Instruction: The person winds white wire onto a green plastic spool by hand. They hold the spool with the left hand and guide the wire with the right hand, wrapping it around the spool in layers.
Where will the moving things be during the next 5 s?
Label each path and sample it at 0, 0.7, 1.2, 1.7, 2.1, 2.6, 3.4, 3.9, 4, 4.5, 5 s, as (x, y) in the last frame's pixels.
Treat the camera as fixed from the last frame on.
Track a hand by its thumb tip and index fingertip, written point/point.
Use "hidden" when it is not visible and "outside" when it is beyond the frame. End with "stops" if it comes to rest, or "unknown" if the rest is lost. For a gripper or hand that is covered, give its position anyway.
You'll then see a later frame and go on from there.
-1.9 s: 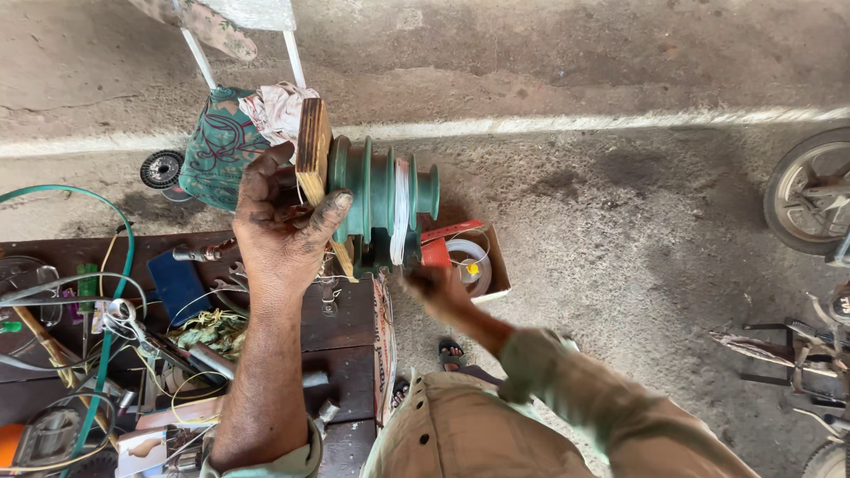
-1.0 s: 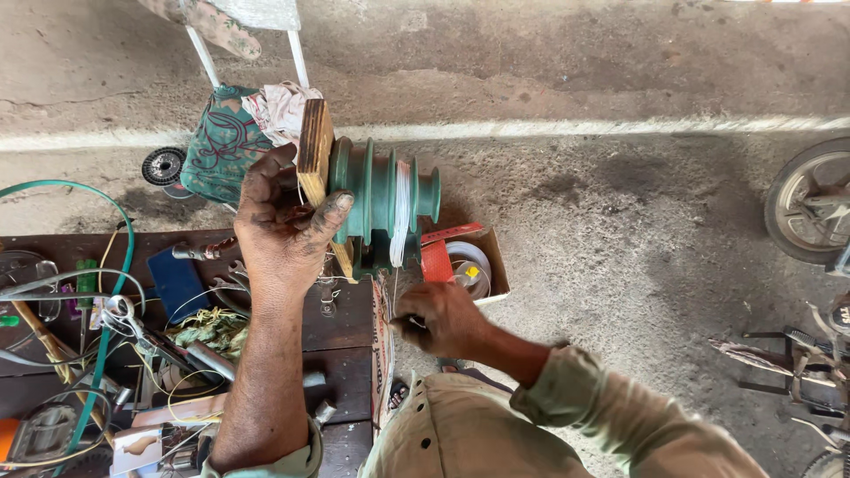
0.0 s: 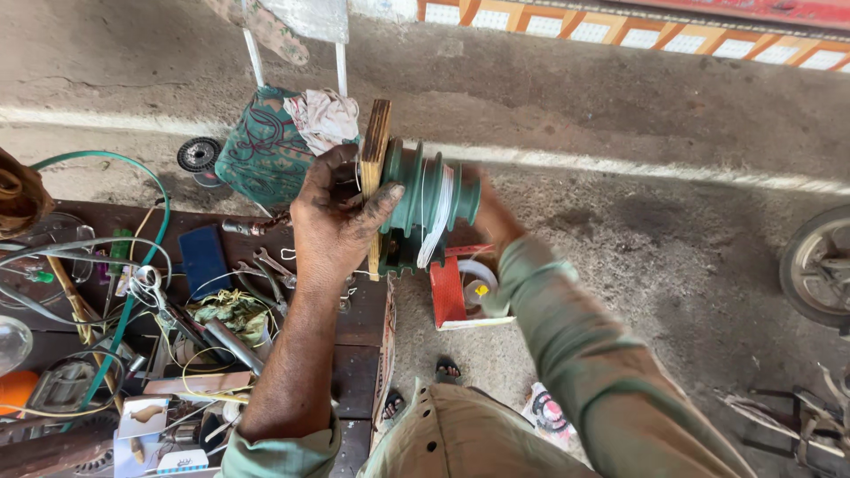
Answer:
green stepped plastic spool on wooden board: (413, 194) (414, 198) (409, 196) (412, 194) (418, 192) (441, 193) (439, 195) (423, 195) (422, 194) (405, 194) (412, 194)
white wire: (438, 219) (437, 220) (434, 219) (433, 216) (446, 213) (485, 217) (472, 217) (452, 219) (450, 220) (433, 230) (438, 225)
left hand: (396, 189)/(358, 152) (394, 186)/(355, 150) (389, 189)/(348, 154) (390, 182)/(359, 153) (399, 182)/(367, 154) (423, 191)/(377, 155) (422, 190)/(373, 153) (403, 188)/(373, 158) (401, 189)/(372, 159) (392, 192)/(362, 161) (392, 193)/(365, 161)
right hand: (435, 171)/(425, 163) (442, 103)/(457, 101) (412, 315)/(429, 315) (441, 253)/(434, 241) (433, 247)/(442, 251) (396, 206)/(407, 209) (411, 332)/(417, 334) (445, 139)/(450, 135) (423, 212)/(426, 202) (447, 179)/(464, 179) (406, 307)/(414, 311)

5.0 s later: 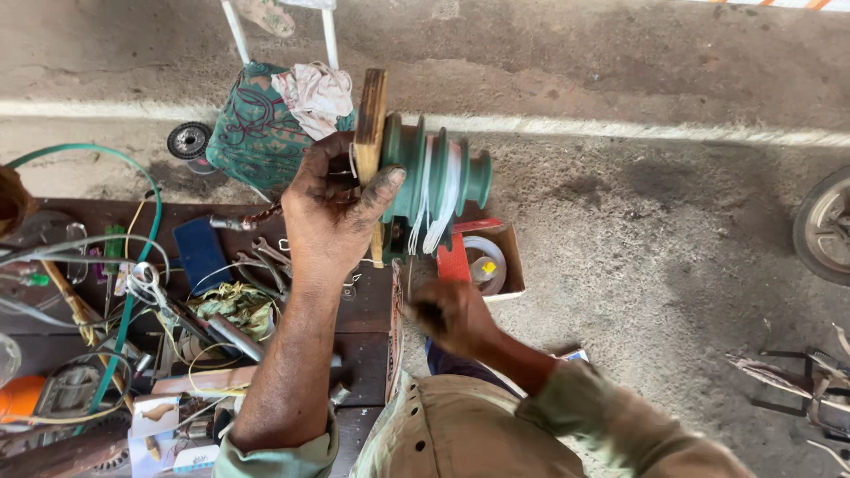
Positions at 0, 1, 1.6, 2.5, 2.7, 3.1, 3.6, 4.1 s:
white wire: (442, 204) (437, 204) (427, 201) (430, 201) (425, 200) (426, 197) (426, 200) (421, 193)
right hand: (414, 292)/(422, 296) (454, 136)/(466, 131) (436, 277)/(438, 277) (446, 134)/(458, 134) (427, 163)/(436, 165) (435, 282)/(444, 283) (428, 258)/(430, 251) (434, 84)/(457, 79)

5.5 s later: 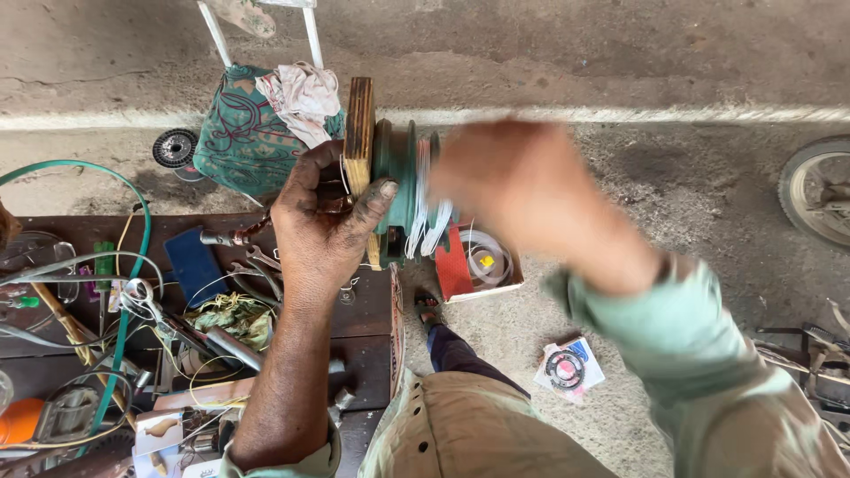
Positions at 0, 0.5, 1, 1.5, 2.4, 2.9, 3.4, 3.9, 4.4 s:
white wire: (421, 207) (427, 201) (416, 199) (420, 202) (415, 201) (411, 235) (412, 200) (409, 198) (412, 221)
right hand: (460, 183)/(458, 182) (420, 298)/(425, 298) (420, 157)/(420, 151) (454, 140)/(462, 137) (421, 123)/(421, 122) (454, 215)/(450, 216) (413, 293)/(417, 295) (424, 152)/(425, 151) (443, 191)/(446, 192)

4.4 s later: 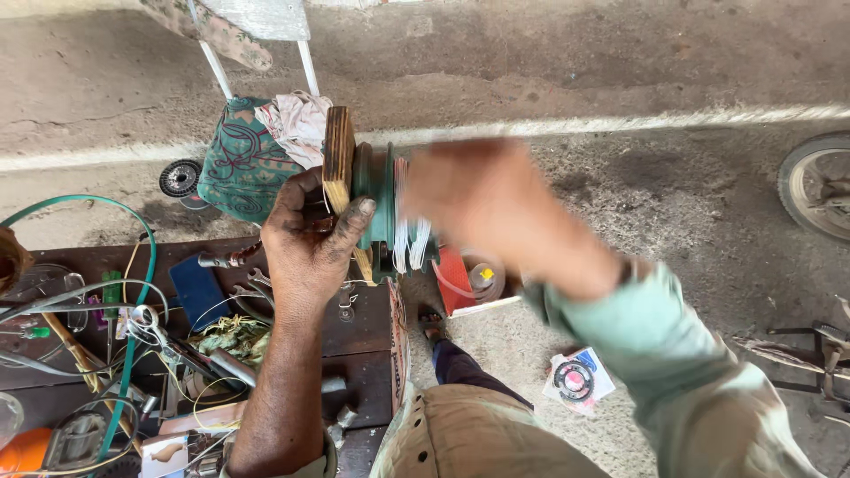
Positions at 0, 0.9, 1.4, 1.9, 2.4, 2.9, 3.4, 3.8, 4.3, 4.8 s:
white wire: (402, 236) (402, 216) (403, 216) (404, 215) (403, 225) (407, 218) (409, 215) (404, 217) (416, 219) (408, 219)
right hand: (431, 206)/(433, 207) (399, 130)/(422, 116) (404, 329)/(424, 330) (420, 165)/(413, 172) (428, 180)/(439, 184) (414, 327)/(426, 323) (414, 191)/(419, 180) (438, 229)/(452, 228) (414, 311)/(424, 314) (425, 198)/(422, 190)

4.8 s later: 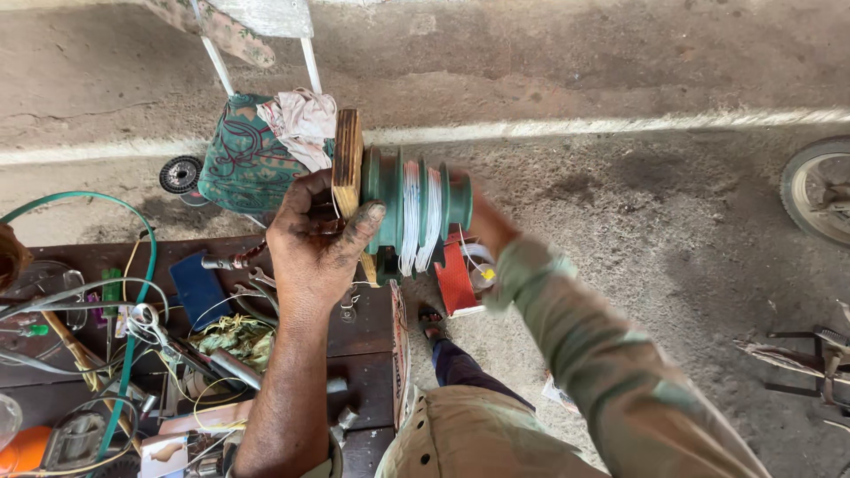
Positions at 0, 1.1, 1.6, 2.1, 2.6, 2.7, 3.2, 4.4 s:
right hand: (428, 198)/(425, 190) (437, 269)/(444, 271) (433, 211)/(421, 212) (421, 325)/(436, 318) (432, 183)/(436, 189) (429, 245)/(423, 249) (430, 136)/(449, 131) (416, 330)/(425, 329)

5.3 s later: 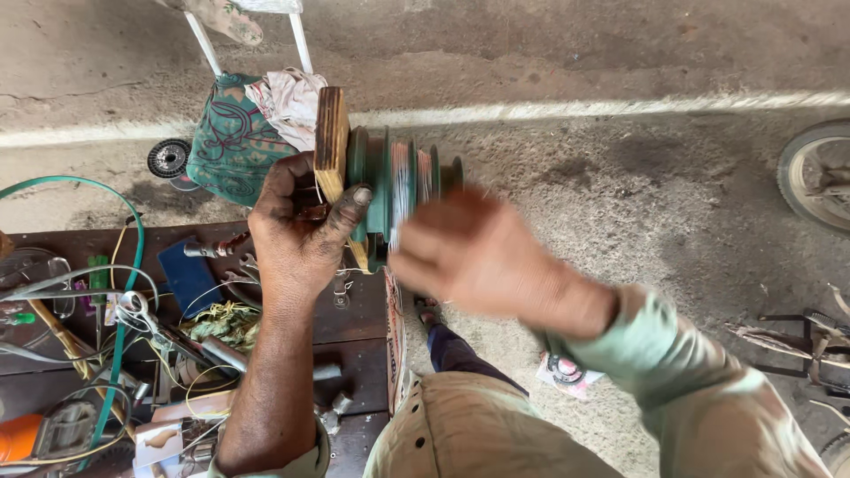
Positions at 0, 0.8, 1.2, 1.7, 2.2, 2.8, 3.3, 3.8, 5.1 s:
white wire: (401, 197) (403, 225) (412, 202) (403, 202) (403, 203) (409, 203) (407, 202) (400, 208) (409, 203)
right hand: (421, 245)/(420, 227) (419, 181)/(436, 177) (411, 279)/(413, 276) (402, 114)/(421, 116) (426, 249)/(429, 251) (413, 321)/(421, 319) (418, 200)/(415, 209) (416, 123)/(434, 117) (401, 304)/(415, 305)

